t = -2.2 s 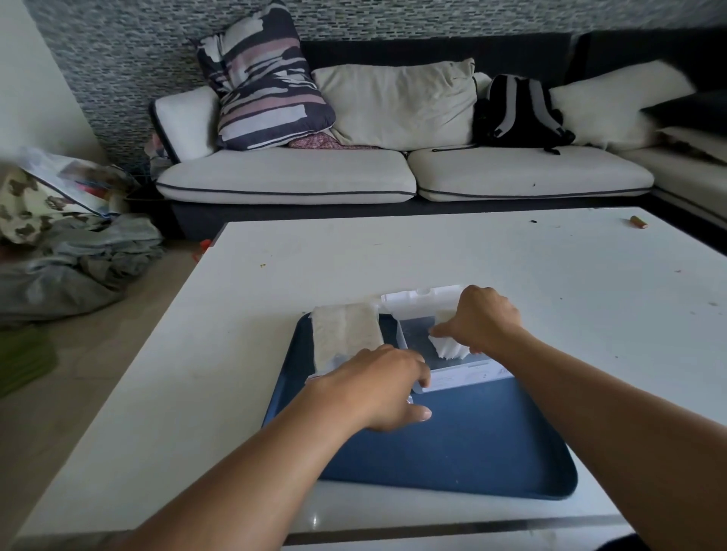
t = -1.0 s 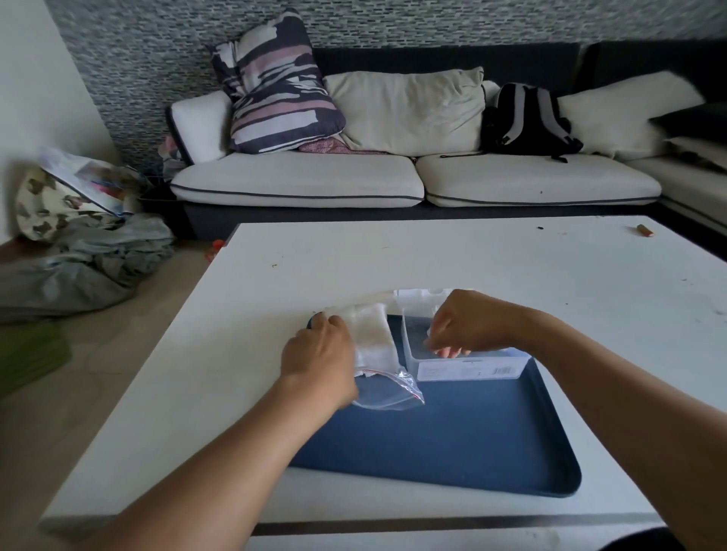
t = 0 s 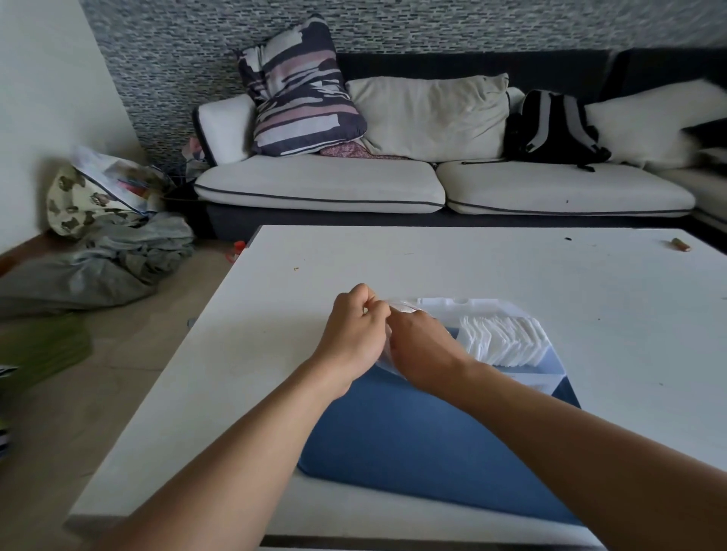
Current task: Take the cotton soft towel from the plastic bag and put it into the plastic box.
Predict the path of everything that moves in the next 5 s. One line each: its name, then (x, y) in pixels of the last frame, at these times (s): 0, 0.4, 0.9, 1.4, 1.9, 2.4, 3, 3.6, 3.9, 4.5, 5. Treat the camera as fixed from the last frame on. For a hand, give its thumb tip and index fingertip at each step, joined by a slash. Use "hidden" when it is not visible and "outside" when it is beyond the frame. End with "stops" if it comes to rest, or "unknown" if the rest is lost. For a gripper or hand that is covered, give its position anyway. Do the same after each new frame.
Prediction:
clear zip bag of cotton towels: (387, 341) (391, 347) (370, 347) (436, 396) (436, 396) (436, 396) (436, 396) (436, 396) (436, 396) (396, 379) (388, 373)
stack of white cotton towels: hidden hidden (378, 352) (458, 314) (442, 318) (455, 307) (469, 322) (464, 347) (464, 343) (464, 343) hidden
left hand: (378, 306)/(377, 317) (389, 310)/(381, 315) (381, 345)/(389, 345) (370, 278)/(364, 297) (410, 255)/(446, 279) (424, 269)/(436, 294) (422, 307)/(414, 306) (436, 344)/(433, 331) (435, 354)/(427, 322) (375, 421)/(342, 350) (377, 407)/(363, 384)
right hand: (394, 336)/(377, 325) (388, 338)/(382, 336) (379, 362)/(369, 347) (448, 307)/(440, 307) (413, 282)/(415, 303) (455, 244)/(434, 305) (472, 308)/(488, 317) (469, 330)/(484, 327) (459, 306)/(480, 306) (412, 401)/(403, 406) (414, 407)/(406, 380)

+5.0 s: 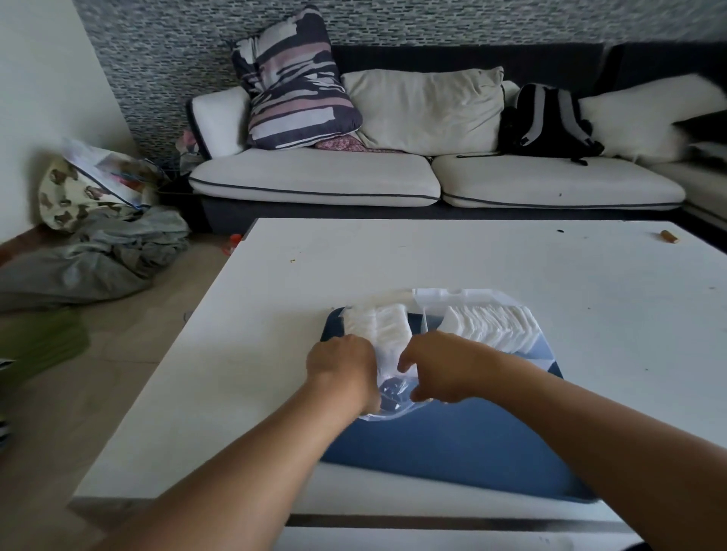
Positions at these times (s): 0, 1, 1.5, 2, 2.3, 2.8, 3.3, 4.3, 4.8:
clear zip bag of cotton towels: (382, 354) (381, 334) stops
stack of white cotton towels: hidden hidden (390, 354) (421, 297) (412, 316) (437, 289) (459, 264) (440, 333) (450, 336)
left hand: (373, 393)/(359, 371) (359, 298)/(349, 311) (358, 344)/(353, 314) (381, 250)/(390, 265) (382, 252)/(402, 263) (391, 283)/(415, 291) (418, 244)/(421, 277) (456, 385)/(456, 365) (460, 390)/(457, 370)
right hand: (409, 392)/(401, 367) (414, 334)/(386, 305) (396, 360)/(399, 346) (427, 303)/(411, 289) (389, 298)/(371, 308) (381, 267)/(382, 313) (448, 253)/(445, 266) (459, 336)/(461, 330) (457, 297)/(461, 310)

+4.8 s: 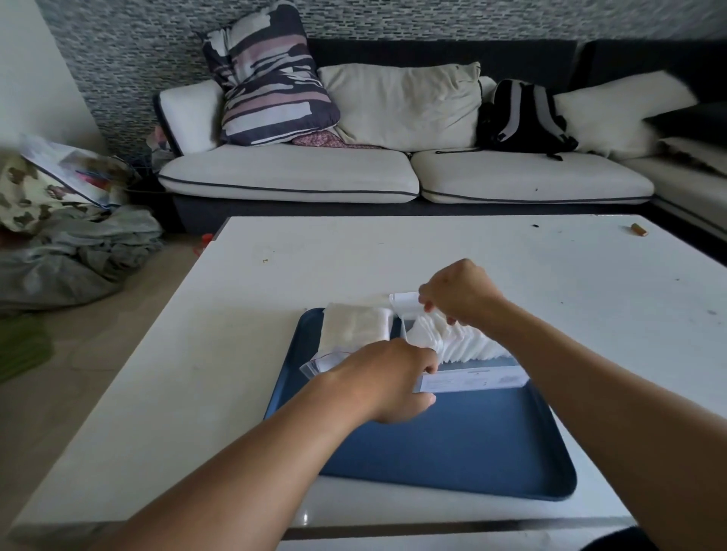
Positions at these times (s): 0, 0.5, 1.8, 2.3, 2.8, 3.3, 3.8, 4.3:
clear zip bag of cotton towels: (348, 339) (348, 339) (351, 352) (343, 338) (348, 322) (343, 328) (357, 351) (353, 340)
stack of white cotton towels: hidden hidden hidden hidden (352, 321) (349, 332) (394, 279) (375, 284)
left hand: (431, 391)/(429, 371) (432, 395)/(429, 376) (304, 341)/(295, 352) (329, 332)/(322, 343) (329, 310)/(322, 326) (320, 316)/(310, 330) (316, 345)/(296, 345) (342, 252)/(392, 275)
right hand: (429, 295)/(433, 309) (433, 355)/(429, 362) (381, 341)/(367, 353) (353, 341)/(342, 329) (355, 330)/(348, 321) (352, 336)/(352, 336) (408, 276)/(403, 255) (370, 306)/(353, 304)

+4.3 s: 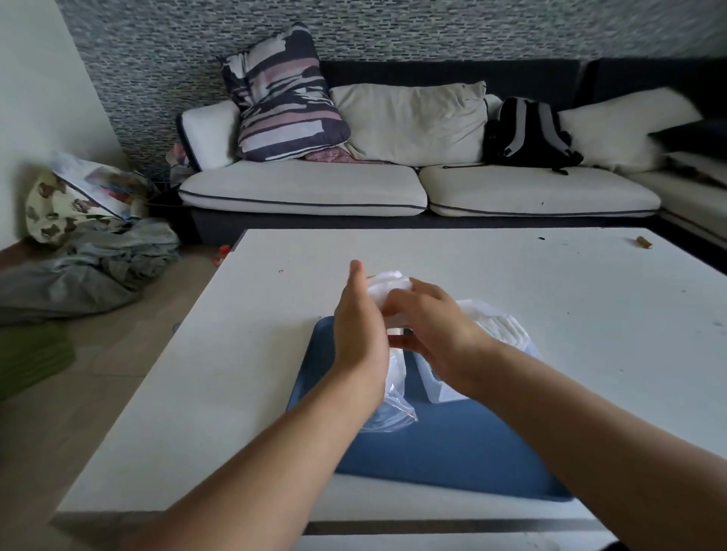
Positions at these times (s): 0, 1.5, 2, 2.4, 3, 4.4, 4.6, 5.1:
clear zip bag of cotton towels: (392, 389) (392, 389) (392, 389) (378, 370) (365, 349) (373, 378) (376, 375) (385, 384)
stack of white cotton towels: (390, 291) (429, 340) (431, 343) hidden hidden hidden hidden hidden
stack of white cotton towels: hidden hidden hidden hidden hidden (380, 375) (382, 376) (412, 295)
left hand: (359, 261)/(405, 283) (433, 377)/(427, 374) (432, 379)/(431, 374) (381, 363)/(368, 323) (350, 337)/(341, 343) (368, 361)/(366, 348) (365, 359)/(364, 344) (385, 309)/(382, 309)
right hand: (385, 311)/(369, 309) (430, 334)/(439, 339) (449, 322)/(452, 335) (427, 352)/(409, 364) (405, 353)/(376, 336) (389, 377)/(365, 364) (397, 370)/(372, 363) (416, 304)/(402, 285)

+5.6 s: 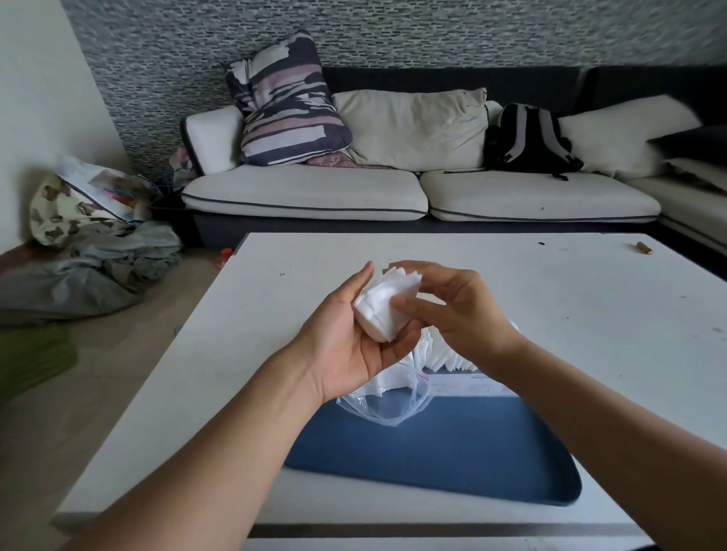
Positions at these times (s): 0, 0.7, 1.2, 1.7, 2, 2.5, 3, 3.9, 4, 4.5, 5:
stack of white cotton towels: (386, 304) (393, 313) (388, 307) (397, 322) (394, 320) (396, 318) (398, 318) (404, 321) (406, 321) (405, 316) (403, 307)
left hand: (388, 267)/(422, 285) (391, 278)/(423, 303) (385, 281)/(415, 301) (400, 285)/(429, 307) (398, 291)/(426, 306) (402, 291)/(432, 309) (400, 290)/(431, 303) (391, 278)/(425, 321) (392, 287)/(425, 314) (398, 301)/(421, 311) (385, 297)/(411, 310)
right hand: (399, 300)/(391, 283) (402, 307)/(413, 315) (418, 281)/(419, 276) (409, 308)/(407, 305) (406, 297)/(403, 288) (416, 289)/(406, 287) (412, 286)/(409, 283) (418, 293)/(411, 296) (419, 292)/(414, 293) (420, 288)/(415, 290) (461, 245)/(456, 249)

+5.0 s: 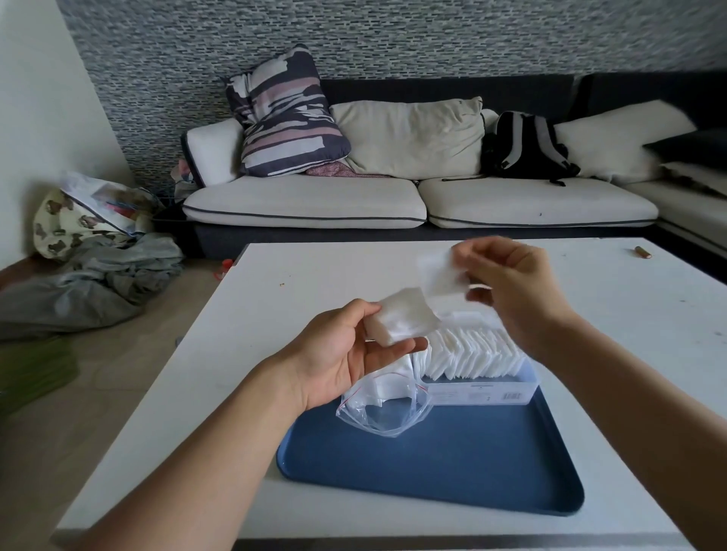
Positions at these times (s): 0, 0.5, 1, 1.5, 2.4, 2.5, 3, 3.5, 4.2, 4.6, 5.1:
stack of white cotton towels: (400, 317) (396, 318) (404, 318) (401, 317) (472, 290) (476, 294) (455, 309) (439, 335) (435, 352) (441, 371) (448, 372)
single white cotton towel: (443, 276) (421, 293) (411, 311) hidden hidden hidden hidden hidden hidden hidden hidden
left hand: (383, 307)/(409, 320) (381, 303)/(406, 311) (383, 308)/(411, 315) (397, 313)/(404, 313) (425, 310)/(418, 305) (426, 334)/(418, 331) (419, 361)/(422, 358) (436, 366)/(436, 359) (455, 374)/(430, 378) (460, 377)/(436, 378) (466, 373)/(440, 376)
right hand: (456, 254)/(451, 258) (432, 272)/(428, 279) (420, 291)/(416, 296) (414, 285)/(417, 274) (457, 281)/(461, 288) (460, 286)/(468, 293) (444, 297)/(447, 309) (428, 330)/(440, 347) (448, 355)/(449, 358) (440, 357)/(441, 365) (429, 336)/(437, 364)

